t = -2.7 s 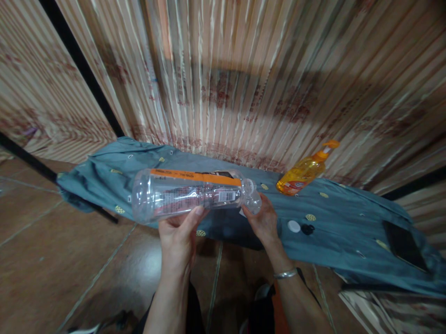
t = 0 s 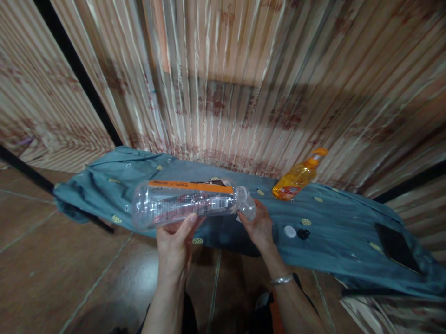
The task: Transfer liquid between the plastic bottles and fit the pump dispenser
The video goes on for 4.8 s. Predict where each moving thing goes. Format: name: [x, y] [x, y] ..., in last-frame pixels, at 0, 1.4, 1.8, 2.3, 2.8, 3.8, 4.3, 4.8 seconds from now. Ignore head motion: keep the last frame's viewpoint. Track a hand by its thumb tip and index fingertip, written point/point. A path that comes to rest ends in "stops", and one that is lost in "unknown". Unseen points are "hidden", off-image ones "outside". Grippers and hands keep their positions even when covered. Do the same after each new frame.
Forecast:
large clear bottle with orange label: [185, 202] [181, 205] [180, 205] [179, 206] stops
left hand: [198, 213]/[187, 208] [190, 210]/[185, 209] stops

